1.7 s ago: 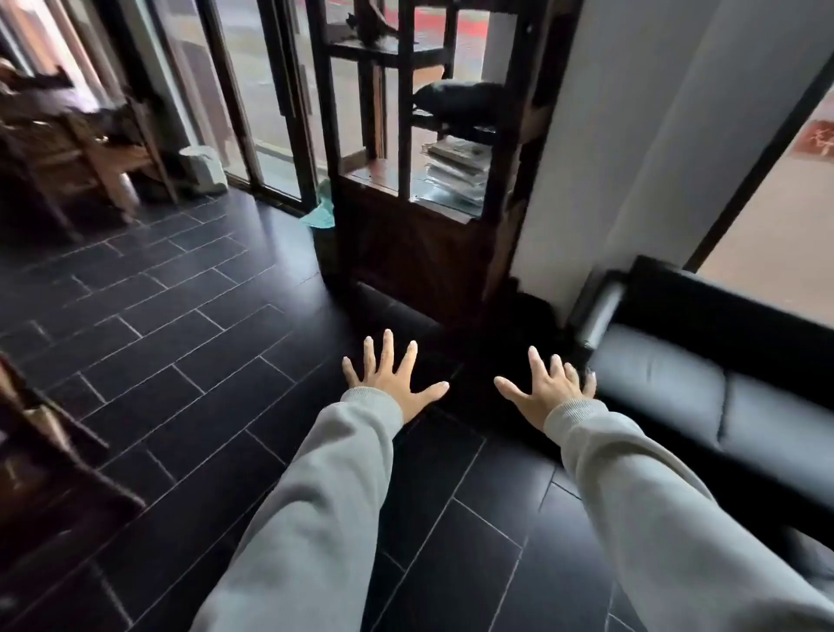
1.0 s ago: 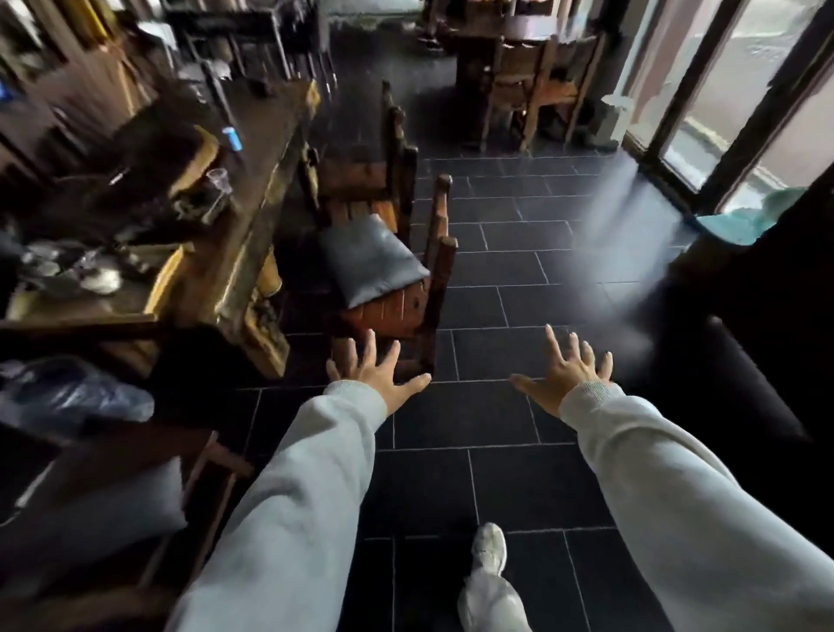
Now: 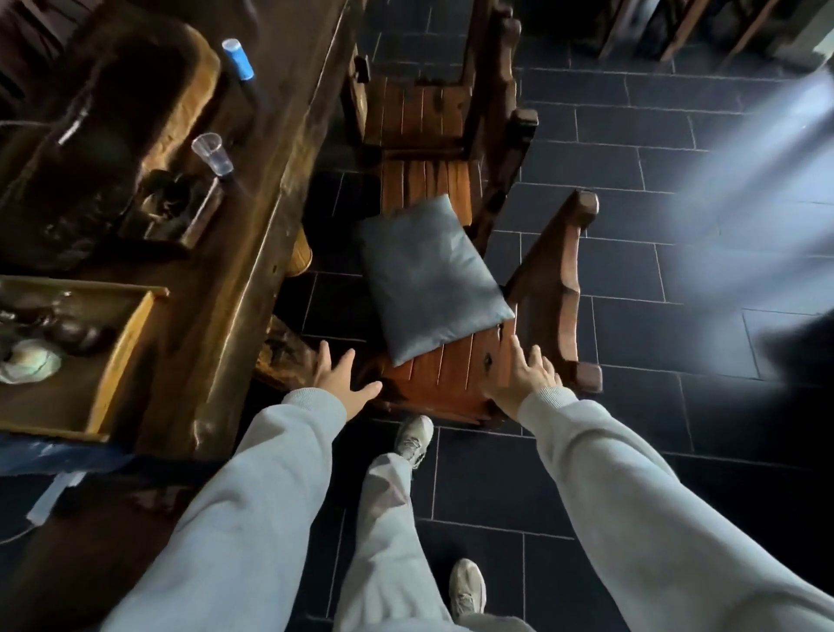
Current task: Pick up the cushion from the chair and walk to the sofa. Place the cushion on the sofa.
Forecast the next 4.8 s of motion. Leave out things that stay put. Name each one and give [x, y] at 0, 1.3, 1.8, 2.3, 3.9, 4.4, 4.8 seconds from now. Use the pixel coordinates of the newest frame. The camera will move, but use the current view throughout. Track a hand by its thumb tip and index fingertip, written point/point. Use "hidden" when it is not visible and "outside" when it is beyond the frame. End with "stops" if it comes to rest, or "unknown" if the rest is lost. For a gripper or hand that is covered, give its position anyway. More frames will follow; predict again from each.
large gray square cushion: [430, 278] [439, 273] [417, 334] [421, 545] hidden hidden hidden
left hand: [376, 382]/[349, 348] [412, 212]/[394, 221] [391, 260]/[364, 257] [385, 419]/[349, 406] unknown
right hand: [483, 380]/[515, 330] [436, 323]/[480, 326] [442, 376]/[458, 399] [509, 605]/[513, 614] unknown

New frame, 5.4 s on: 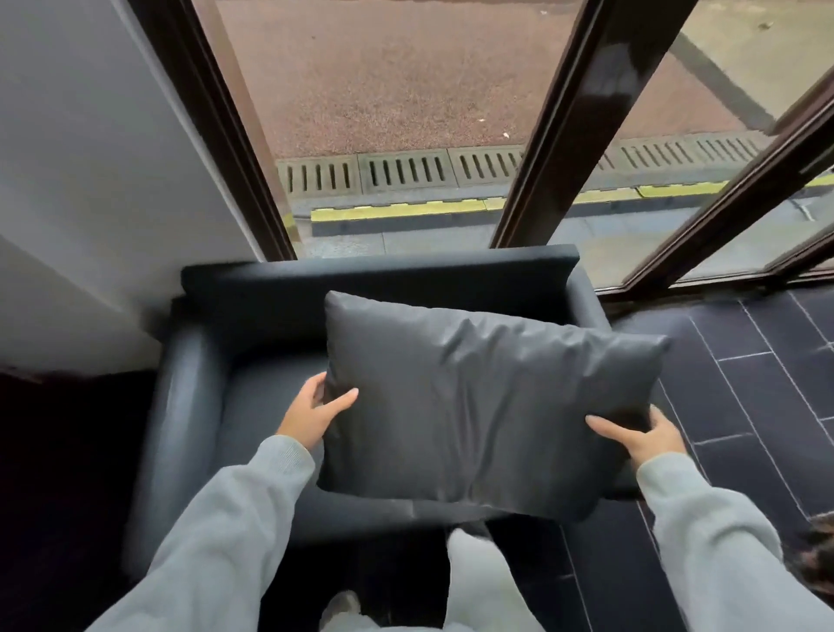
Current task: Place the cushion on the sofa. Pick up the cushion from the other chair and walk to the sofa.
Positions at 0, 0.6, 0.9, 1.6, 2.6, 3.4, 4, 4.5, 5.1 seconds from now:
large gray square cushion: [482, 407] [474, 310] [478, 309] [485, 313] [480, 268] stops
left hand: [358, 392]/[342, 376] [421, 280]/[394, 287] [415, 258]/[399, 262] [427, 263]/[400, 274] outside unknown
right hand: [586, 425]/[607, 411] [552, 277]/[563, 271] [562, 240]/[559, 249] [552, 263]/[583, 270] outside unknown

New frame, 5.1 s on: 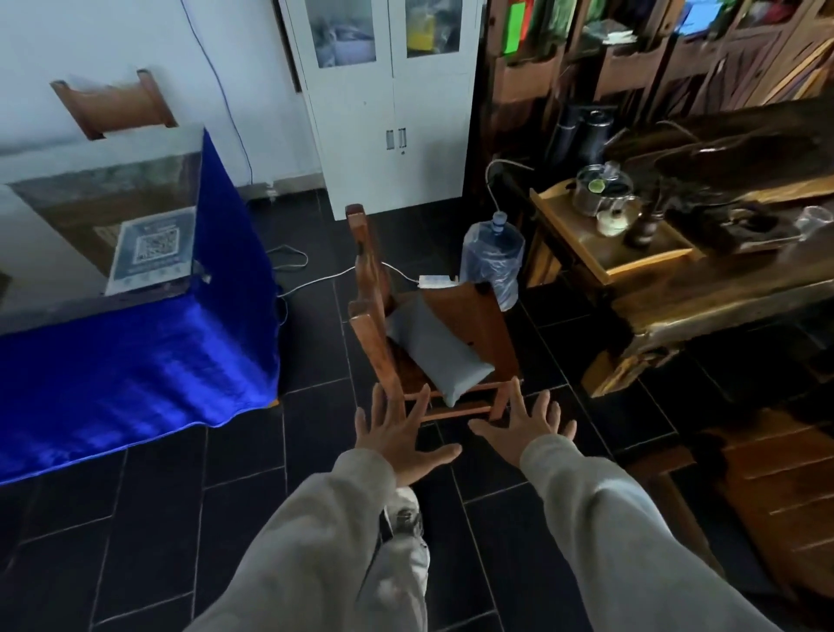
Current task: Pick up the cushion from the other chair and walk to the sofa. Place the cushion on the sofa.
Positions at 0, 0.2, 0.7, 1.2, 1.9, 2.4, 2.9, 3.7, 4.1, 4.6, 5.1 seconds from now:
small gray oblong cushion: [437, 349] [437, 349] [437, 349] [450, 346] [464, 356] [324, 467] outside hidden hidden hidden hidden
left hand: [458, 447]/[425, 384] [457, 376]/[430, 337] [440, 310]/[416, 301] [431, 298]/[408, 311] [403, 356]/[392, 385] [165, 620]/[238, 594] outside unknown
right hand: [470, 416]/[518, 377] [464, 375]/[503, 354] [452, 364]/[483, 358] [480, 352]/[502, 357] [495, 301]/[511, 312] [348, 343]/[368, 368] [116, 572]/[120, 551] unknown

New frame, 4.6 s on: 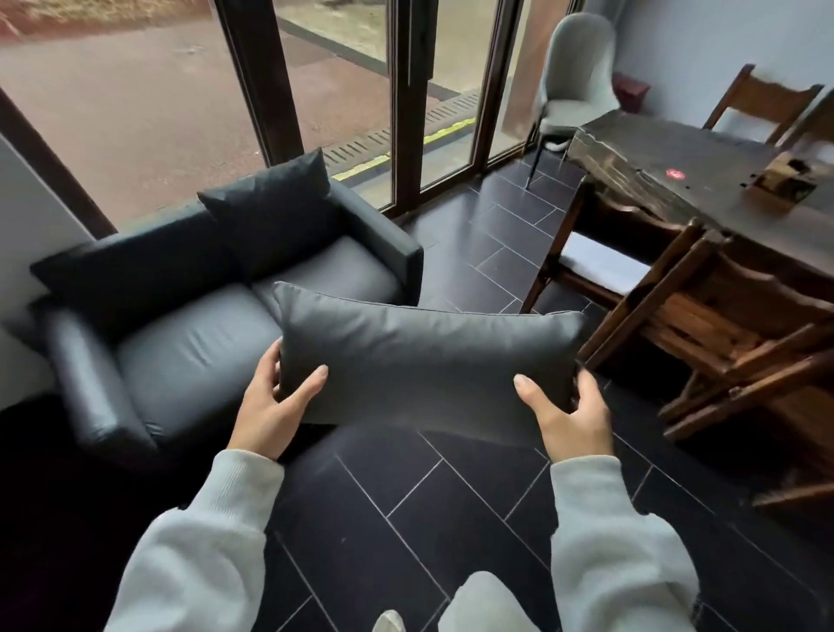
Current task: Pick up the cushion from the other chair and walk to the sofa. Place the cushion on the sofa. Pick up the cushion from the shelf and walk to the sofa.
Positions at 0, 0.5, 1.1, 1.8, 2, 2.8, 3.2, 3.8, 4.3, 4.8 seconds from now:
small gray oblong cushion: [427, 367] [386, 227] [355, 196] [360, 230] [361, 234] [351, 213] [351, 213] [351, 213] hidden hidden
left hand: [324, 371]/[303, 335] [317, 236]/[301, 221] [308, 162]/[301, 169] [340, 203]/[339, 208] [340, 207]/[337, 215] [349, 206]/[342, 193] [321, 168]/[298, 157] [72, 182]/outside unknown
right hand: [517, 379]/[553, 363] [445, 221]/[476, 208] [380, 211]/[416, 211] [382, 238]/[391, 249] [384, 242]/[389, 250] [367, 201]/[387, 191] [337, 157]/[350, 138] [34, 140]/[50, 101] unknown

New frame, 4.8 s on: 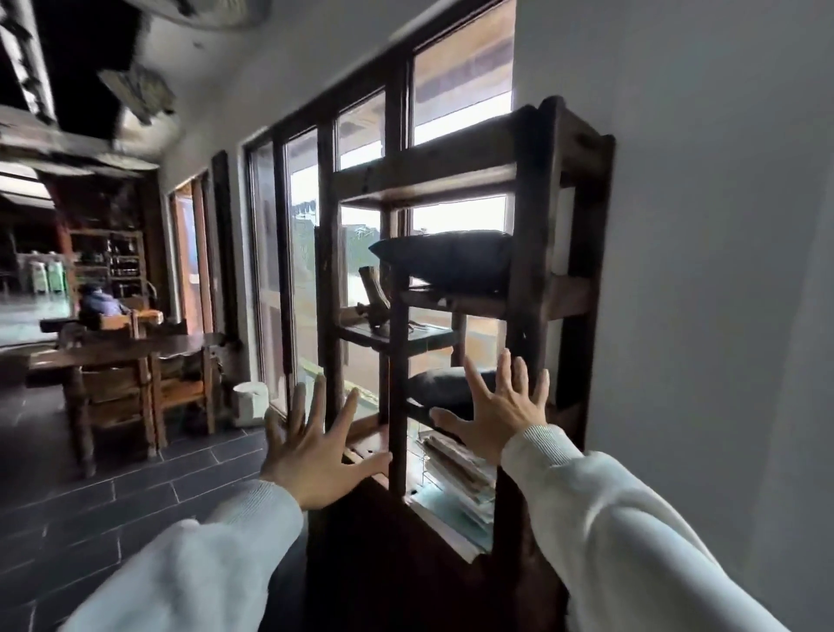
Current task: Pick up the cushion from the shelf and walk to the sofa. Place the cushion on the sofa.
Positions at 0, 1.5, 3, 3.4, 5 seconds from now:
large dark gray square cushion: [450, 259] [442, 254] [305, 273] [340, 276] hidden
left hand: [393, 451]/[352, 381] [396, 264]/[395, 246] [219, 253]/[135, 181] [185, 459]/[287, 473] outside
right hand: [432, 407]/[466, 350] [497, 265]/[494, 236] [428, 278]/[456, 240] [486, 373]/[591, 389] unknown

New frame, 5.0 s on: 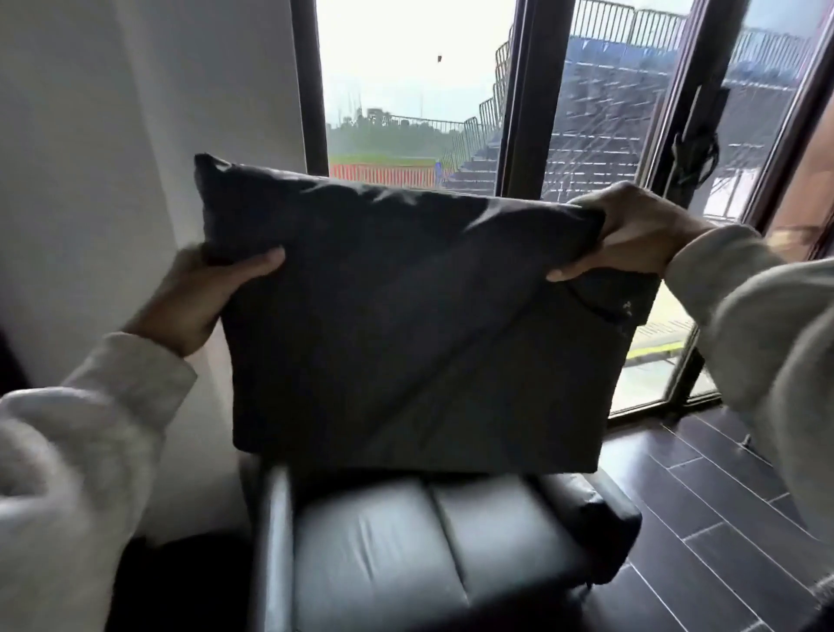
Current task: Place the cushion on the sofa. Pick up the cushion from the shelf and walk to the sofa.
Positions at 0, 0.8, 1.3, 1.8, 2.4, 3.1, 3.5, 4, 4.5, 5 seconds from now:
large dark gray square cushion: [417, 326] [384, 359] [363, 402] [356, 416] [356, 414] [362, 410] [401, 424] stops
left hand: [282, 257]/[273, 244] [326, 380]/[299, 370] [309, 428]/[290, 416] [311, 437]/[293, 426] [321, 441]/[317, 412] [332, 434]/[319, 410] [379, 425]/[346, 399] [375, 398]/[310, 370] outside outside
right hand: [548, 281]/[557, 251] [424, 368]/[414, 348] [404, 405]/[391, 392] [402, 422]/[390, 410] [399, 429]/[384, 400] [395, 427]/[392, 395] [419, 411]/[424, 382] [404, 385]/[398, 353] [96, 470]/[128, 392] outside

